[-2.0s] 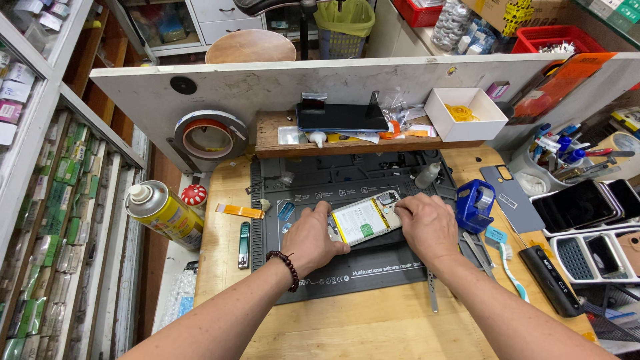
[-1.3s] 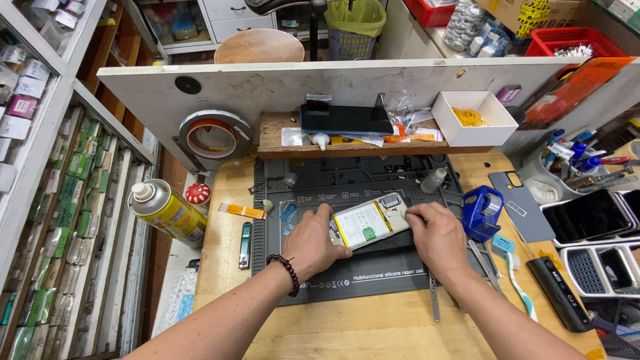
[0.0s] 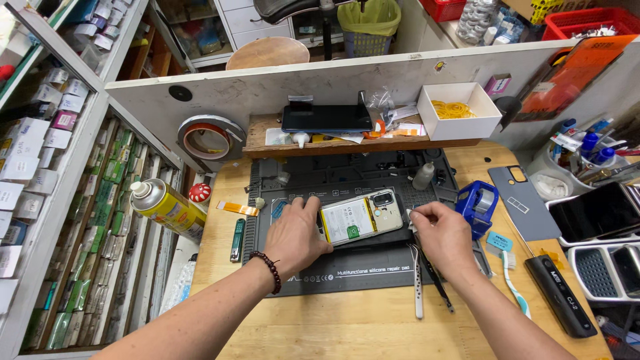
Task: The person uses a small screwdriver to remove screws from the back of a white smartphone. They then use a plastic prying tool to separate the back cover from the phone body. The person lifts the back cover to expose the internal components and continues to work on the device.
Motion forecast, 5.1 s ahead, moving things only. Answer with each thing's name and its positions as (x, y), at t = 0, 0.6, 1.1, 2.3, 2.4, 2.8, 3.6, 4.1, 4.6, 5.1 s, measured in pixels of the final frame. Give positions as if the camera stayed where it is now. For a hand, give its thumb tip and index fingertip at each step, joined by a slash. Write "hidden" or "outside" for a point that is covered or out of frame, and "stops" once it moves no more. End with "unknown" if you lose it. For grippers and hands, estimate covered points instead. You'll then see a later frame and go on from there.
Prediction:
white smartphone with exposed battery: (358, 217) (361, 218) (365, 222) (376, 214) (377, 214) (378, 214) (368, 213) (366, 215) stops
small white cleaning wipe: (410, 217) (378, 185) (372, 199) hidden hidden hidden hidden hidden hidden hidden
left hand: (329, 250)/(317, 212) (332, 248)/(320, 217) (336, 250)/(328, 215) (343, 245)/(320, 190) (342, 245)/(318, 190) (338, 239)/(326, 215) (333, 252)/(329, 208) stops
right hand: (413, 213)/(417, 214) (383, 184)/(383, 178) (376, 200)/(375, 196) (334, 211)/(331, 210) (330, 213)/(327, 211) (336, 220)/(333, 218) (333, 236)/(331, 233) (337, 244)/(335, 238) (338, 245)/(335, 240) (354, 246)/(353, 243)

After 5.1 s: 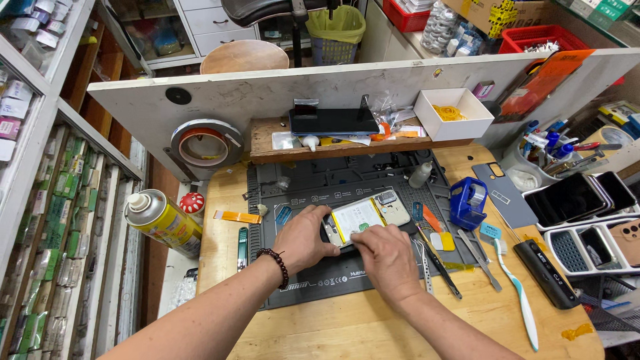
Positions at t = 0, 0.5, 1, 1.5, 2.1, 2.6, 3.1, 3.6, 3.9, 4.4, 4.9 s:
white smartphone with exposed battery: (366, 217) (365, 218) (363, 218) (367, 221) (367, 221) (366, 220) (358, 219) stops
small white cleaning wipe: hidden hidden (353, 235) (296, 244) hidden hidden hidden hidden hidden hidden hidden
thin black-handled pry tool: (439, 262) (439, 262) (439, 262) (439, 262) (431, 252) (393, 211) (336, 213) (332, 214) (331, 214) (316, 216) (303, 218)
left hand: (337, 255)/(328, 210) (333, 256)/(332, 231) (334, 231)/(331, 230) (293, 231)/(300, 234) (303, 218)/(307, 215) (339, 230)/(325, 215) stops
right hand: (357, 245)/(356, 241) (370, 238)/(369, 235) (357, 239)/(361, 227) (452, 247)/(455, 245) (433, 249)/(441, 246) (401, 210)/(413, 202) (354, 213)/(357, 195) (354, 216)/(357, 197) (352, 214)/(356, 196) (340, 214)/(342, 206) (335, 212)/(345, 202)

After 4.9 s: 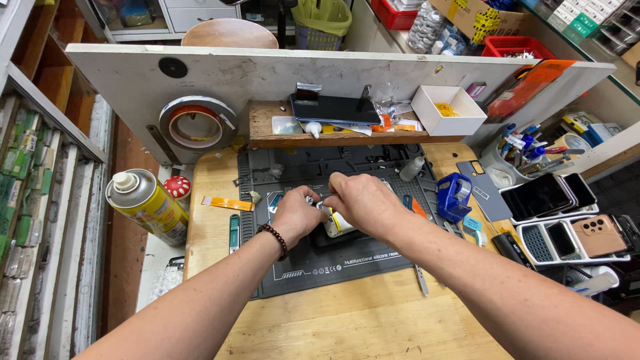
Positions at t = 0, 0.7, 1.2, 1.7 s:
white smartphone with exposed battery: (348, 214) (347, 213) (353, 208) (359, 208)
right hand: (329, 202)/(340, 192) (334, 199)/(332, 190) (329, 201)/(334, 190) (361, 240)/(343, 214)

